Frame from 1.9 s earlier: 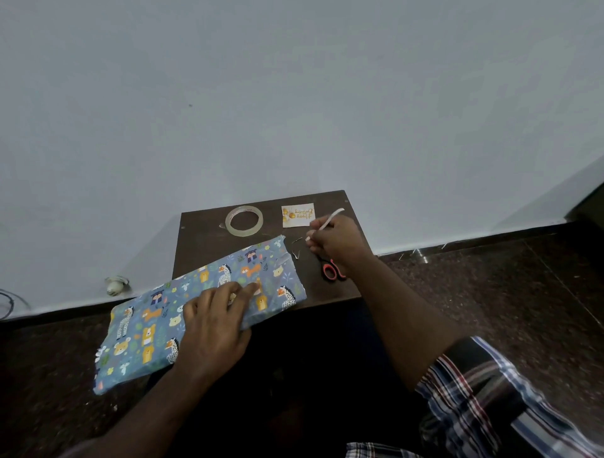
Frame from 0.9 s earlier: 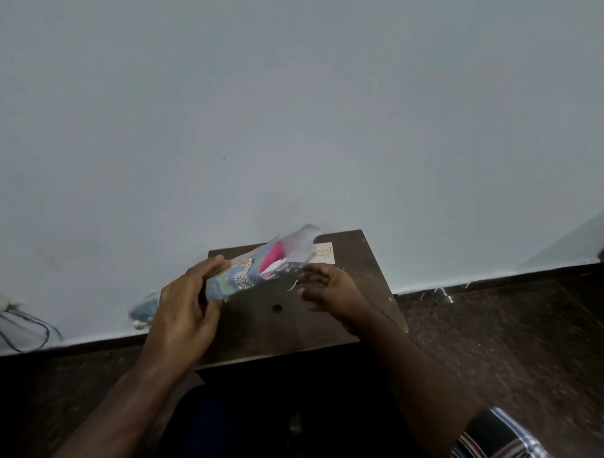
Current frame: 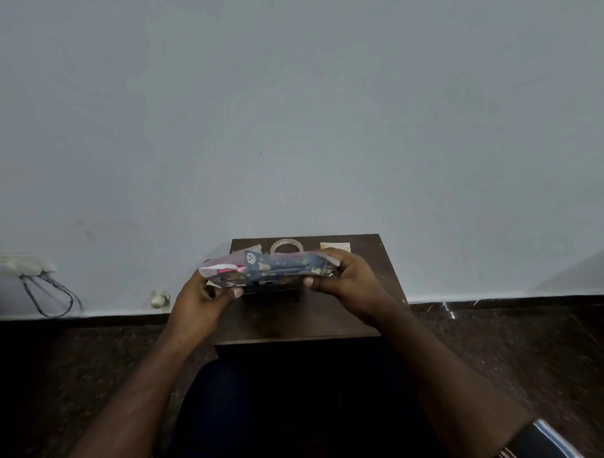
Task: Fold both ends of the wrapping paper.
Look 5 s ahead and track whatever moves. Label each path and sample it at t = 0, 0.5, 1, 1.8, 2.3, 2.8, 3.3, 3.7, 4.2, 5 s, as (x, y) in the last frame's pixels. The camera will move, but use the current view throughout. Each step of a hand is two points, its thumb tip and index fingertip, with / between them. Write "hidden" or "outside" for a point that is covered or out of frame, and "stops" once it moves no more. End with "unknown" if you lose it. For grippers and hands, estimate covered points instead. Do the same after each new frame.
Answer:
gift in blue animal-print wrapping paper: (270, 270) (274, 265) (272, 306) (279, 310) (287, 287) (289, 280) (286, 281) (283, 285) (268, 280) (271, 218)
left hand: (238, 290)/(231, 277) (252, 283)/(239, 258) (251, 333)/(243, 307) (262, 345)/(252, 312) (256, 296)/(260, 293) (264, 302)/(261, 284) (253, 298)/(258, 283) (253, 288)/(243, 263) (212, 260)/(245, 269) (238, 206)/(239, 205)
right hand: (306, 280)/(305, 256) (309, 284)/(309, 253) (303, 329)/(306, 305) (316, 305)/(309, 312) (325, 288)/(320, 272) (327, 298)/(322, 277) (325, 294)/(319, 275) (325, 285)/(317, 271) (317, 285)/(314, 257) (305, 213)/(301, 201)

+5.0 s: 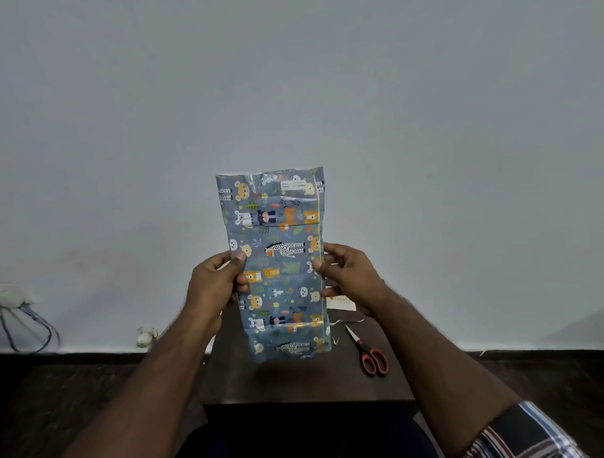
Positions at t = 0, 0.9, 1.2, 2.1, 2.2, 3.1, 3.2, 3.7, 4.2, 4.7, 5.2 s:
gift in blue animal-print wrapping paper: (277, 265) (288, 318) (294, 339) (280, 293) (279, 290) (281, 291) (281, 290) (283, 293) (283, 297) stops
left hand: (244, 252)/(245, 249) (255, 329)/(255, 304) (260, 366)/(258, 331) (252, 296)/(250, 282) (252, 292)/(250, 280) (229, 266)/(243, 267) (233, 266)/(246, 268) (247, 271)/(251, 273) (252, 278)/(256, 277) (251, 281)/(256, 278) (249, 283)/(253, 280)
right hand: (314, 261)/(310, 248) (325, 326)/(322, 308) (328, 347)/(325, 334) (313, 294)/(319, 274) (322, 285)/(328, 270) (334, 254)/(328, 250) (328, 255)/(319, 255) (311, 270)/(311, 262) (279, 243)/(272, 239) (262, 252)/(259, 260) (285, 223)/(282, 225)

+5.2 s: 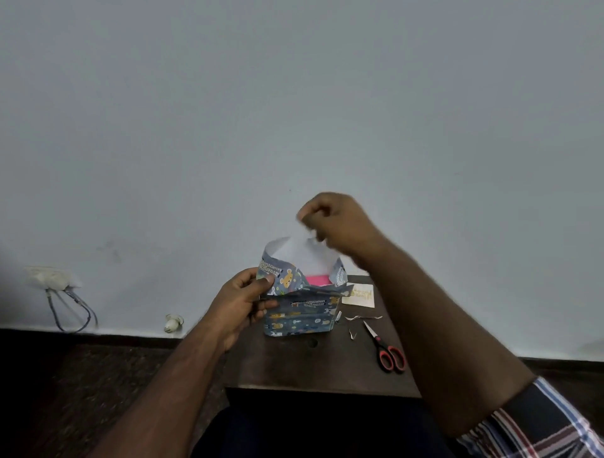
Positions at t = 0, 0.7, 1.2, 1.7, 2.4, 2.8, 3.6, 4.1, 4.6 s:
left hand: (272, 276)/(275, 273) (269, 276)/(275, 271) (274, 279)/(277, 269) (272, 279)/(259, 270) (279, 303)/(283, 291) (274, 291)/(279, 285) (286, 303)/(287, 283) (259, 265)/(260, 267) (266, 260)/(272, 271)
right hand: (307, 219)/(304, 221) (350, 267)/(340, 265) (325, 278)/(328, 271) (358, 282)/(349, 272) (338, 293)/(336, 274) (342, 292)/(337, 283) (336, 286)/(328, 285) (329, 277)/(338, 269) (344, 275)/(341, 259)

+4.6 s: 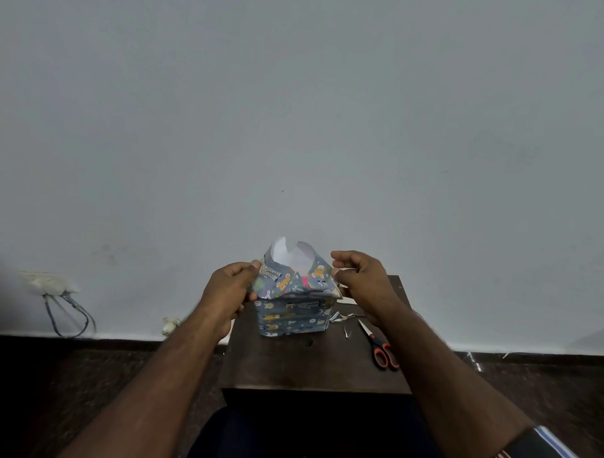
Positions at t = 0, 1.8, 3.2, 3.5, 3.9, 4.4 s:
gift in blue animal-print wrapping paper: (294, 295) (277, 305) (292, 301) (294, 300) (293, 297) (298, 295)
left hand: (257, 259)/(263, 270) (255, 266)/(260, 272) (255, 274)/(263, 273) (252, 272)/(264, 272) (251, 269)/(264, 270) (261, 279)/(270, 278)
right hand: (335, 272)/(332, 257) (278, 289)/(282, 291) (291, 269)/(285, 266) (277, 275)/(268, 232) (285, 256)/(268, 238) (338, 261)/(327, 246)

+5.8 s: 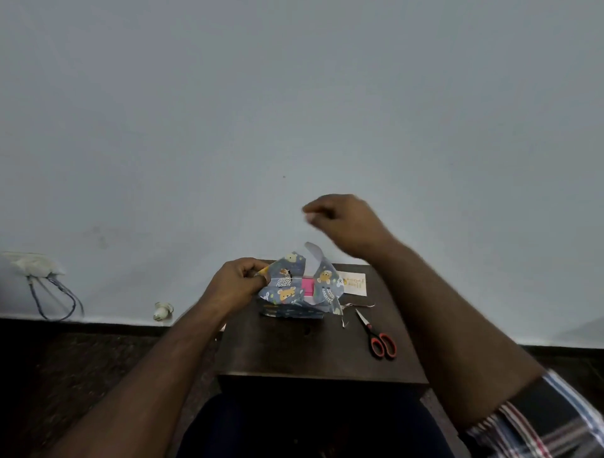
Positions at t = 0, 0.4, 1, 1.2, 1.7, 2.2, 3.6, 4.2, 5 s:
left hand: (265, 276)/(271, 272) (278, 275)/(282, 272) (305, 266)/(300, 259) (305, 264)/(302, 261) (304, 258)/(302, 258) (302, 260)/(301, 262) (304, 281)/(298, 260) (295, 268)/(295, 274) (295, 282)/(292, 278)
right hand: (307, 219)/(303, 213) (324, 272)/(321, 262) (312, 268)/(314, 264) (318, 283)/(319, 263) (327, 320)/(332, 309) (328, 313)/(327, 295) (326, 285)/(328, 270) (315, 285)/(319, 278) (346, 286)/(342, 278)

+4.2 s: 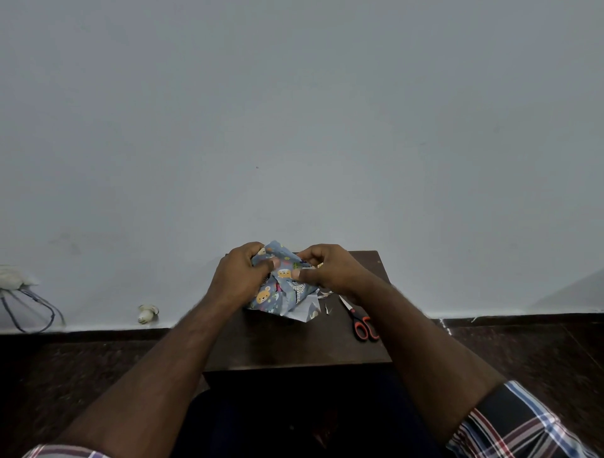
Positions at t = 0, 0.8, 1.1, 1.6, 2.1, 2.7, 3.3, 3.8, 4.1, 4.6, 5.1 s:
left hand: (270, 260)/(270, 266) (271, 273)/(268, 270) stops
right hand: (291, 275)/(295, 267) (322, 273)/(317, 266) (313, 294)/(307, 276) (313, 296)/(310, 279) (314, 284)/(309, 284) (329, 283)/(310, 275) (305, 288)/(300, 267) (313, 301)/(309, 281) (316, 287)/(308, 271) (303, 279)/(300, 276) (296, 296)/(287, 285)

